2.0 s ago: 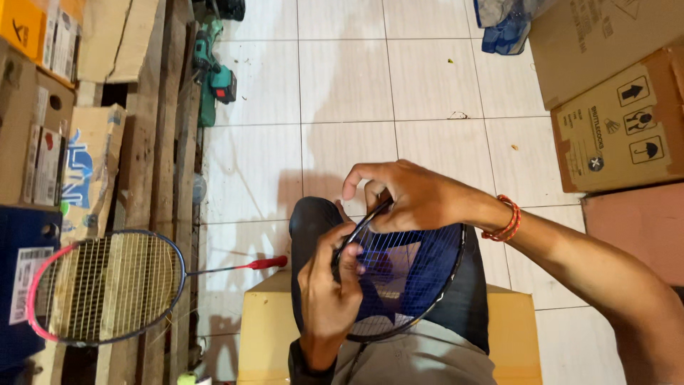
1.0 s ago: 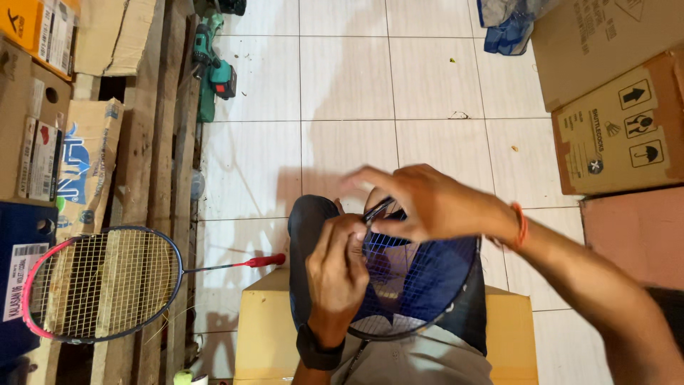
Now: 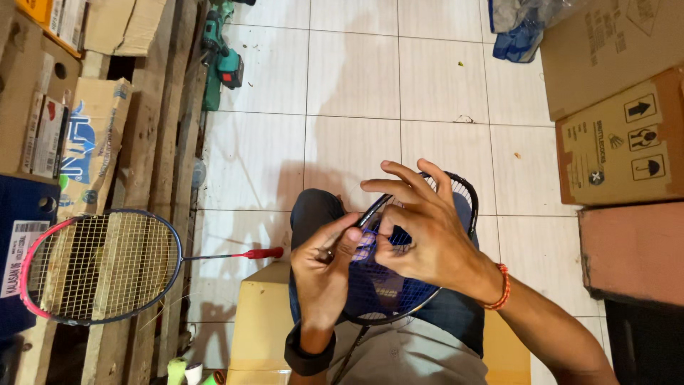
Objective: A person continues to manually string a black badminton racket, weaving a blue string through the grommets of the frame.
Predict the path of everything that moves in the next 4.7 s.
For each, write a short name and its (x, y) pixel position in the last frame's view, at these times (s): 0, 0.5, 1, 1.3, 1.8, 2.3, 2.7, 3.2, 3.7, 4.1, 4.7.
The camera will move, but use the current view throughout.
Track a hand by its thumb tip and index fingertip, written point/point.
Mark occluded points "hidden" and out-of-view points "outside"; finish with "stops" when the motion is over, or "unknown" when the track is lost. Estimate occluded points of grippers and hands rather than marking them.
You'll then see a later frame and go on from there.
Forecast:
black badminton racket with blue strings: (402, 257) (402, 258) (400, 257) (400, 257) (396, 252) (271, 256) (321, 247) (326, 261) (329, 261) (264, 277) (279, 258)
left hand: (358, 237)/(359, 223) (356, 238)/(357, 221) (354, 238)/(355, 221) (354, 238)/(354, 221) (362, 236)/(319, 204) (339, 226)/(364, 205) (376, 231)/(397, 226) (381, 241)/(403, 247) (366, 218)/(381, 260) (338, 206)/(352, 220) (346, 195)/(354, 236)
right hand: (380, 243)/(390, 246) (380, 238)/(390, 242) (381, 239)/(391, 242) (371, 235)/(384, 238) (367, 205)/(361, 211) (400, 202)/(401, 208) (421, 219)/(408, 218) (427, 245)/(419, 256) (440, 207)/(416, 193) (441, 183)/(443, 182) (432, 185)/(434, 174)

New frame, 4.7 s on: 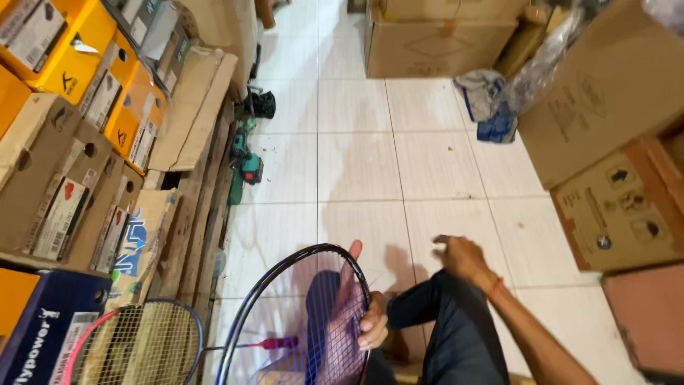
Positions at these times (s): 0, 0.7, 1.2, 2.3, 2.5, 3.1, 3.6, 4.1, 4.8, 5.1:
black badminton racket with blue strings: (297, 326) (320, 321) (327, 330) (297, 339) (297, 340) (299, 338) (314, 337) (360, 302) (371, 322) (368, 328)
left hand: (354, 265)/(362, 302) (371, 266)/(378, 298) (387, 287)/(405, 302) (391, 304)/(412, 314) (391, 303)/(425, 310) (391, 304)/(413, 319) (382, 305)/(397, 314) (342, 251)/(356, 225) (348, 269)/(361, 251) (349, 274)/(361, 259)
right hand: (432, 253)/(433, 242) (425, 249)/(422, 242) (420, 292)/(454, 310) (421, 289)/(416, 286) (419, 289)/(414, 287) (414, 295)/(406, 292) (411, 303)/(396, 273) (420, 292)/(417, 271) (418, 290)/(429, 270) (415, 294)/(431, 271)

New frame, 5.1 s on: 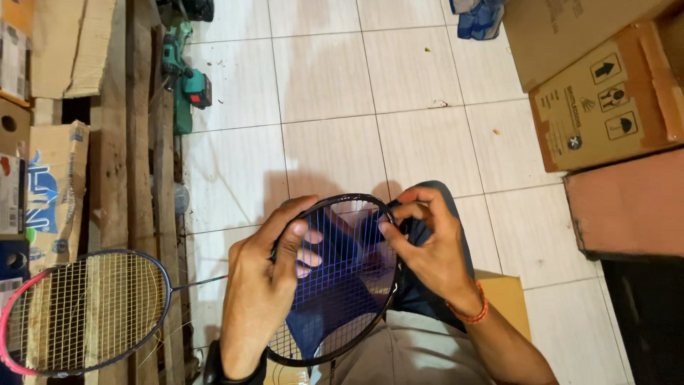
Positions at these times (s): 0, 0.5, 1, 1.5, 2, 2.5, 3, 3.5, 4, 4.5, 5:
black badminton racket with blue strings: (331, 280) (334, 280) (343, 282) (351, 282) (352, 280) (354, 279) (359, 283) (366, 280) (373, 280) (372, 276) (377, 275)
left hand: (300, 228)/(317, 205) (307, 227)/(325, 207) (313, 227)/(334, 206) (322, 225)/(341, 205) (330, 222)/(339, 214) (336, 222)/(340, 214) (331, 246)/(337, 228) (338, 246)/(341, 230) (338, 252)/(354, 238) (334, 255)/(336, 234) (342, 253)/(356, 240)
right hand: (385, 233)/(402, 206) (382, 223)/(399, 195) (378, 221)/(391, 191) (373, 221)/(384, 197) (357, 219)/(368, 197) (342, 225)/(350, 200) (352, 231)/(348, 205) (356, 232)/(346, 206) (359, 244)/(341, 214) (361, 235)/(339, 210) (357, 251)/(329, 222)

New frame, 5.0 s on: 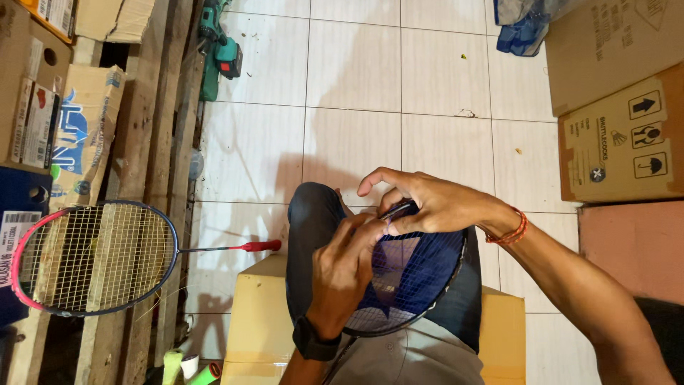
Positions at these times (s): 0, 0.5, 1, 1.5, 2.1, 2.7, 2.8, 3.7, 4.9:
black badminton racket with blue strings: (402, 267) (404, 268) (394, 267) (392, 257) (396, 261) stops
left hand: (370, 240)/(386, 229) (356, 229)/(364, 231) (363, 245)/(359, 227) (358, 238)/(364, 224) (357, 243)/(363, 225) (354, 241)/(355, 222) (356, 242)/(356, 223) (349, 243)/(332, 236) (331, 233)/(335, 230)
right hand: (384, 240)/(360, 206) (380, 231)/(369, 202) (374, 218)/(380, 218) (383, 241)/(386, 238) (382, 239)/(385, 240) (366, 235)/(374, 235) (370, 235)/(377, 238) (375, 241)/(381, 245) (353, 244)/(351, 224)

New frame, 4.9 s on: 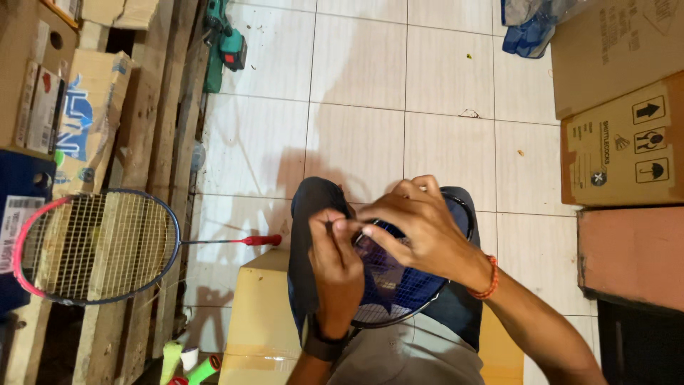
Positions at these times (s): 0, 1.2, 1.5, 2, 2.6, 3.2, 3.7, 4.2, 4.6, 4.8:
black badminton racket with blue strings: (404, 262) (322, 249) (320, 253) (308, 240) (318, 234) (298, 276) (279, 273) (276, 268) (280, 266) (287, 265)
left hand: (341, 230)/(344, 228) (369, 192)/(371, 265) (358, 231)/(364, 203) (350, 196)/(371, 257) (351, 203)/(387, 212) (400, 230)/(418, 243) (388, 230)/(412, 236) (385, 227)/(406, 239) (388, 224)/(393, 250) (388, 220)/(406, 250)
right hand: (363, 242)/(362, 221) (424, 206)/(424, 224) (423, 207)/(410, 185) (411, 192)/(402, 173) (412, 183)/(409, 164) (436, 231)/(446, 235) (424, 226)/(416, 217) (418, 220)/(415, 215) (420, 221)/(411, 209) (419, 221)/(416, 214)

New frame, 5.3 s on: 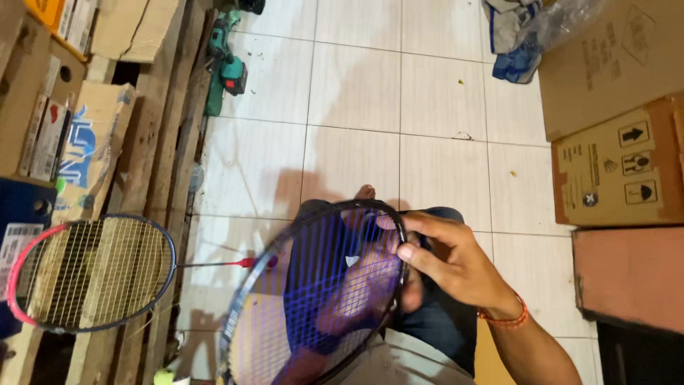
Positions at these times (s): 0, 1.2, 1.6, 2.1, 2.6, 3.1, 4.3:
black badminton racket with blue strings: (315, 297) (353, 269) (364, 275) (376, 284) (385, 289) (385, 292) (376, 301)
left hand: (372, 266)/(399, 273) (346, 207)/(359, 196) (356, 212)/(368, 201) (366, 225)/(383, 208) (377, 230)/(388, 213) (385, 228)/(384, 220) (357, 253)/(360, 240)
right hand: (405, 257)/(390, 231) (403, 254)/(404, 229) (399, 241)/(410, 215) (410, 235)/(422, 213) (407, 238)/(415, 214) (400, 242)/(398, 212) (375, 250)/(371, 223)

